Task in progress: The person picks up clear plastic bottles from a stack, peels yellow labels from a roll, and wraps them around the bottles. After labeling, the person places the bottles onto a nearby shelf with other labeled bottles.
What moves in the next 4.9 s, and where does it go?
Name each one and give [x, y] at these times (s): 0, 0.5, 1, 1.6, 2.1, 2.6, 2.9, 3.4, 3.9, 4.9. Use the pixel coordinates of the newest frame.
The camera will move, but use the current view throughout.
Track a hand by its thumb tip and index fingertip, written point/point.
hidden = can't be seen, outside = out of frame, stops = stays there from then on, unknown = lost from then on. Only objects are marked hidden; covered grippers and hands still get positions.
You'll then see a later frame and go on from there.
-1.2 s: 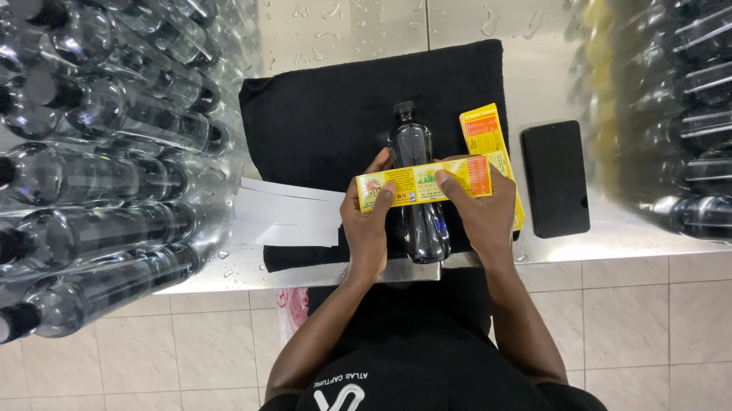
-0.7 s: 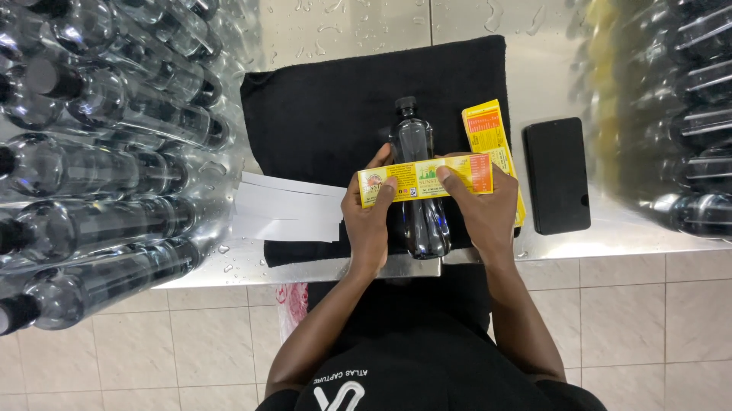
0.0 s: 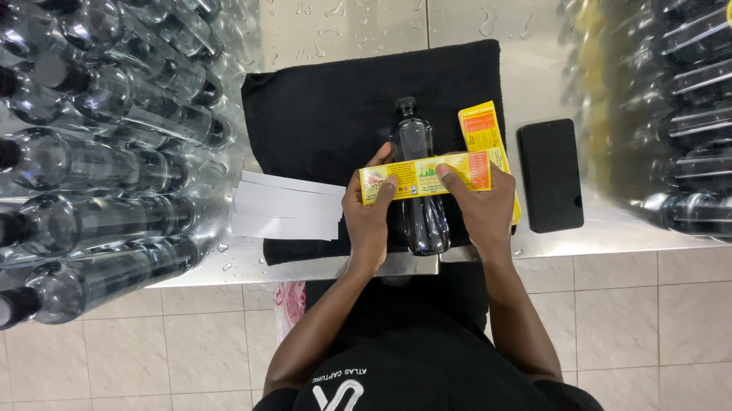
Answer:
clear plastic bottle with black cap: [419, 179] [418, 179] [418, 179] [418, 178] [419, 178] [417, 177] [435, 187] [478, 211] [447, 257] [421, 233]
yellow bottle label: [426, 178] [426, 176] [426, 177] [426, 176] [428, 176] [427, 175] [438, 204] [471, 233] [453, 294] [445, 267]
left hand: [400, 178]/[388, 158] [401, 179]/[389, 159] [401, 179]/[389, 159] [401, 178]/[389, 159] [404, 179]/[392, 160] [408, 180]/[391, 155] [421, 202]/[401, 153] [460, 275]/[454, 265] [417, 289]/[447, 242] [437, 279]/[380, 167]
right hand: [439, 167]/[454, 165] [442, 164]/[459, 167] [441, 166]/[456, 171] [441, 166]/[459, 170] [439, 166]/[456, 172] [430, 175]/[445, 179] [426, 239]/[431, 200] [430, 236]/[450, 216] [430, 251]/[479, 229] [406, 296]/[442, 229]

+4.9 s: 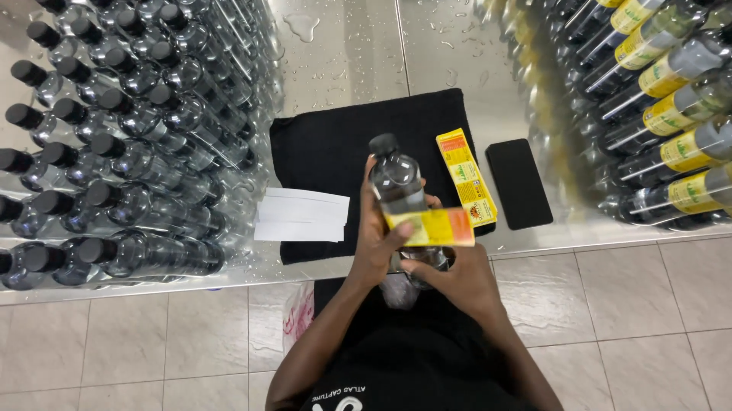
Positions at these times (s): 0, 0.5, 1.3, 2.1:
clear plastic bottle with black cap: [407, 211] [410, 216] [410, 223] [430, 227]
yellow bottle label: [426, 227] [423, 225] [417, 237] [439, 239]
left hand: [417, 229]/[372, 159] [444, 249]/[387, 164] [436, 234]/[426, 197] [465, 230]/[437, 197]
right hand: [401, 272]/[428, 219] [434, 256]/[426, 207] [444, 287]/[468, 206] [427, 298]/[503, 235]

